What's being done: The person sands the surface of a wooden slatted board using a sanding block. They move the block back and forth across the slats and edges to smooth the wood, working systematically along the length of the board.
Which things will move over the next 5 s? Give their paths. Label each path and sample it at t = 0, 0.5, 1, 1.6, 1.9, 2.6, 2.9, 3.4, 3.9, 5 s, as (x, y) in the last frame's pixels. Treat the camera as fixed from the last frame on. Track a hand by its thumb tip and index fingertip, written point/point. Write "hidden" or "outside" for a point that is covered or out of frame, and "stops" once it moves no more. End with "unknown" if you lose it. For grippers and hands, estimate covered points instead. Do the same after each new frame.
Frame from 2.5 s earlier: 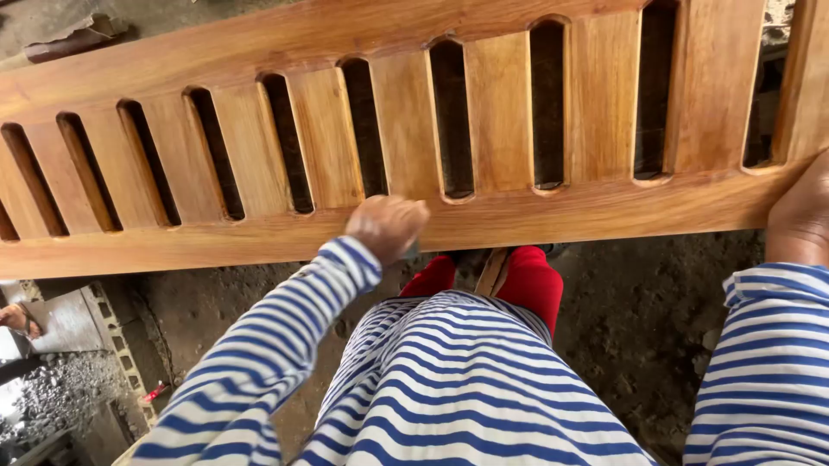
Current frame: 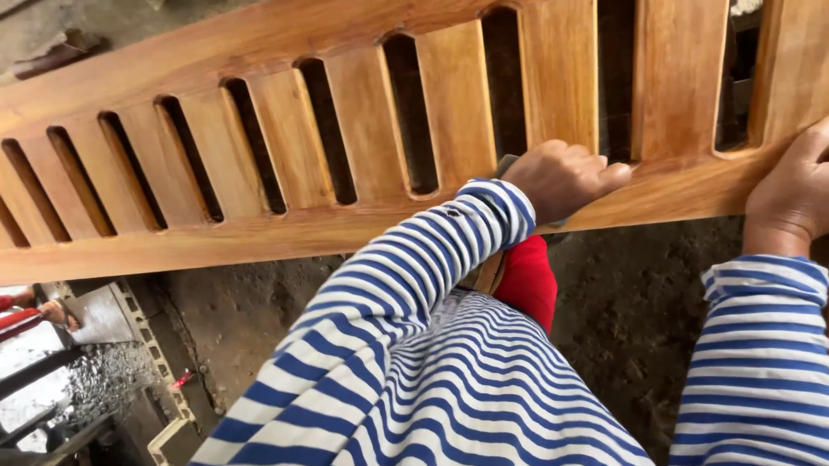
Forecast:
dark gray sanding block: (528, 192) (331, 225) (448, 214) (522, 210) (318, 230) (543, 186) (582, 180) (259, 227) (272, 250) (377, 243)
left hand: (604, 171)/(614, 172) (333, 192)/(335, 195) (505, 190)/(509, 198) (585, 182)/(605, 181) (315, 185)/(314, 209) (635, 195)/(644, 197) (683, 169)/(688, 178) (218, 197)/(227, 208) (220, 211)/(231, 223) (158, 185)/(141, 193)

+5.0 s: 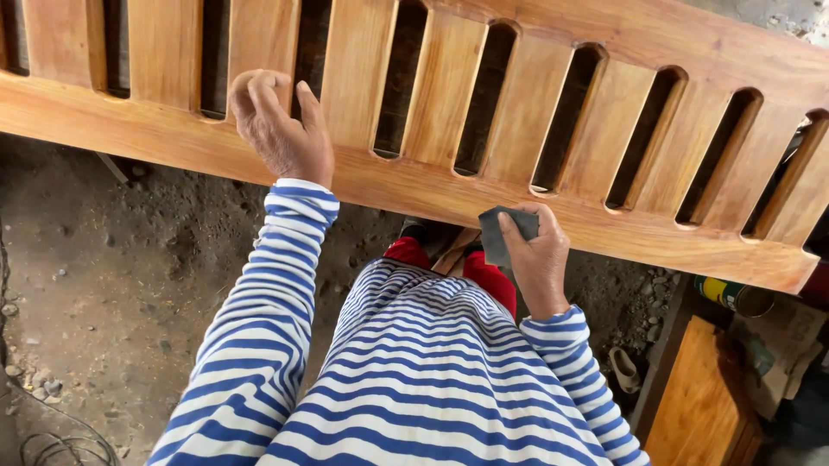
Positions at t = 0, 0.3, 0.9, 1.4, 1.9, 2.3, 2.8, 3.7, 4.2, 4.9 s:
dark gray sanding block: (504, 233) (490, 228) (532, 138) (536, 105) (503, 199) (541, 69) (484, 198) (510, 141) (514, 151) (526, 150)
left hand: (299, 87)/(287, 88) (309, 102)/(304, 82) (312, 106)/(311, 83) (311, 110)/(309, 88) (314, 107)/(310, 91) (312, 107)/(311, 93) (316, 114)/(312, 96) (325, 119)/(320, 99) (324, 122)/(320, 100) (435, 223)/(423, 167)
right hand: (502, 217)/(513, 215) (490, 208)/(501, 217) (537, 102)/(548, 121) (541, 69)/(557, 85) (500, 174)/(509, 186) (547, 31)/(557, 42) (484, 170)/(494, 189) (485, 142)/(517, 110) (495, 169)/(513, 131) (510, 181)/(518, 134)

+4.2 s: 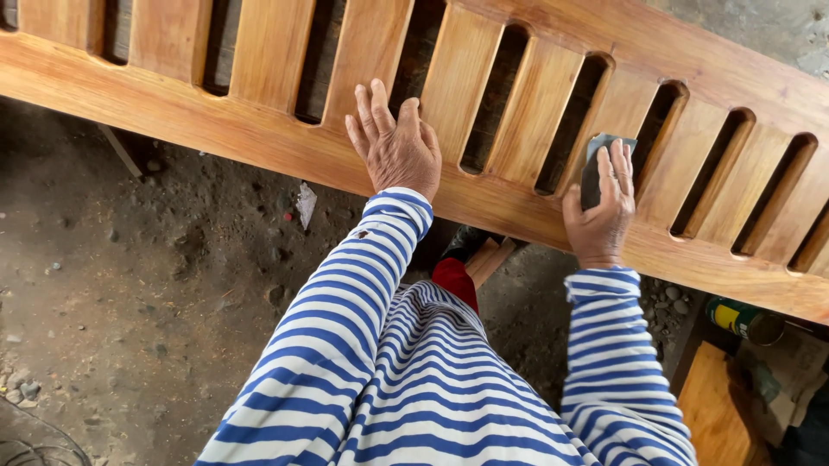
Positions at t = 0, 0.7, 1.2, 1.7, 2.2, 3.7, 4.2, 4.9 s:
dark gray sanding block: (602, 168) (611, 168) (613, 163) (607, 160) (581, 190) (621, 128) (638, 87) (641, 88)
left hand: (418, 127)/(417, 106) (512, 233)/(510, 178) (572, 282)/(589, 245) (316, 164)/(277, 122) (356, 68)/(324, 33) (363, 75)/(335, 41) stops
right hand: (580, 184)/(604, 149) (590, 197)/(606, 152) (587, 180)/(606, 143) (587, 175)/(595, 148) (557, 208)/(569, 177) (608, 142)/(626, 109) (624, 106)/(631, 78) (616, 98)/(630, 67)

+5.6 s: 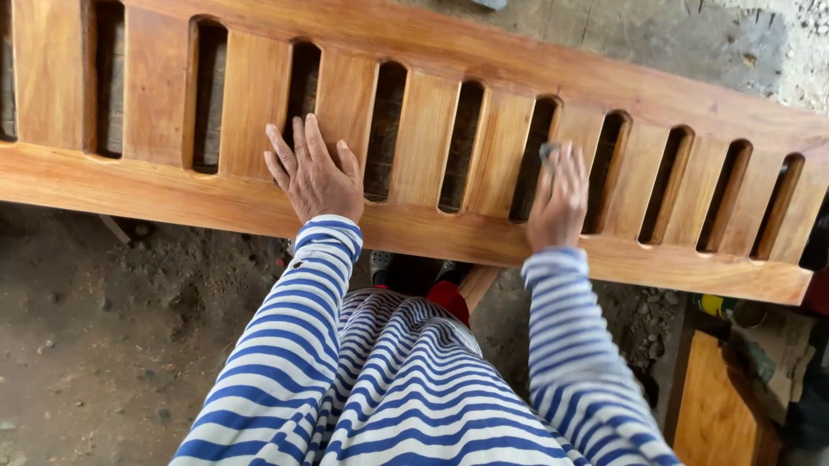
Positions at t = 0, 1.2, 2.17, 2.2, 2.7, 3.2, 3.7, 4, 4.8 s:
dark gray sanding block: (553, 163) (513, 220) (474, 182) (477, 165) (473, 217) (511, 103) (487, 200) (500, 107) (475, 125)
right hand: (546, 173)/(553, 152) (506, 229)/(509, 207) (471, 187)/(467, 165) (473, 174)/(469, 152) (464, 232)/(462, 209) (503, 114)/(504, 93) (483, 207)/(478, 189) (495, 118)/(494, 96) (473, 139)/(470, 116)

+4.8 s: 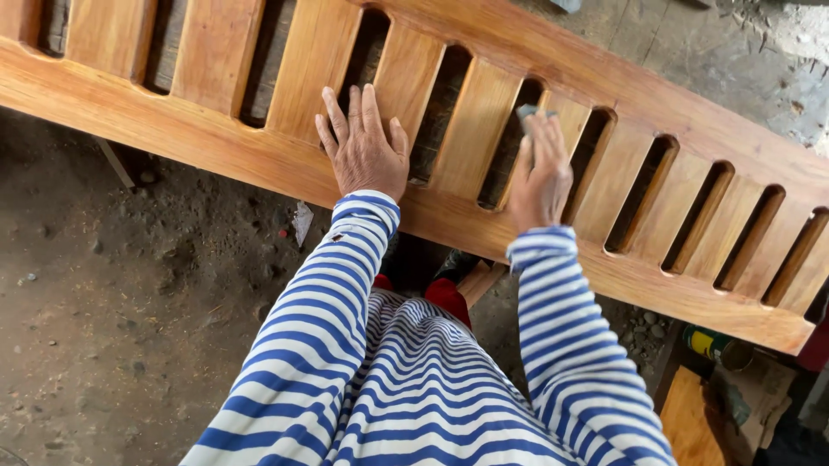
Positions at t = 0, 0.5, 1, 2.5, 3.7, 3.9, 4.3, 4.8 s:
dark gray sanding block: (532, 127) (479, 100) (456, 208) (666, 245) (648, 253) (681, 188) (647, 271) (688, 184)
left hand: (393, 121)/(368, 87) (396, 122)/(368, 87) (397, 126)/(370, 88) (397, 122)/(369, 81) (501, 170)/(489, 137) stops
right hand: (529, 140)/(529, 117) (475, 115)/(475, 87) (452, 226)/(446, 202) (656, 256)/(673, 234) (641, 267)/(644, 247) (669, 203)/(675, 182) (631, 286)/(639, 265) (663, 195)/(682, 170)

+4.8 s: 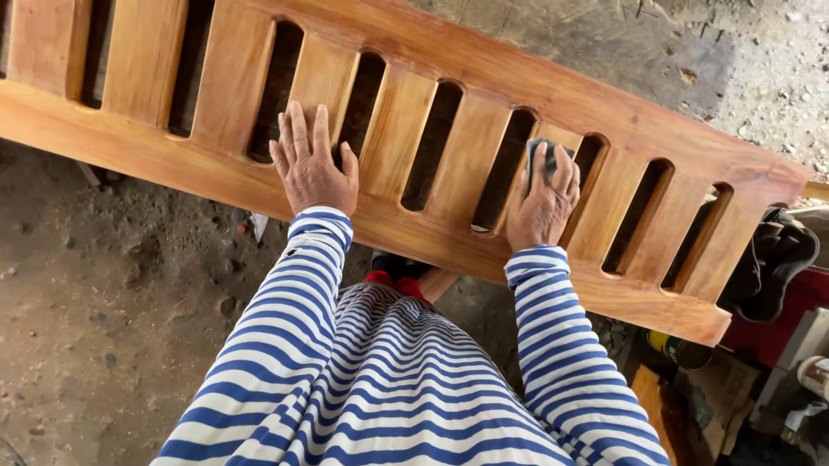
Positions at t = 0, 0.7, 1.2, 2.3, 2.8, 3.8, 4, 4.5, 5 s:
dark gray sanding block: (547, 160) (550, 156) (515, 238) (526, 201) (560, 144) (498, 255) (508, 221) (506, 232) (566, 131)
right hand: (524, 173)/(540, 146) (547, 162)/(552, 144) (514, 243)/(513, 224) (524, 206)/(527, 187) (560, 150)/(560, 133) (495, 263)/(494, 245) (513, 223)/(512, 204) (504, 237)/(503, 223) (559, 135)/(562, 123)

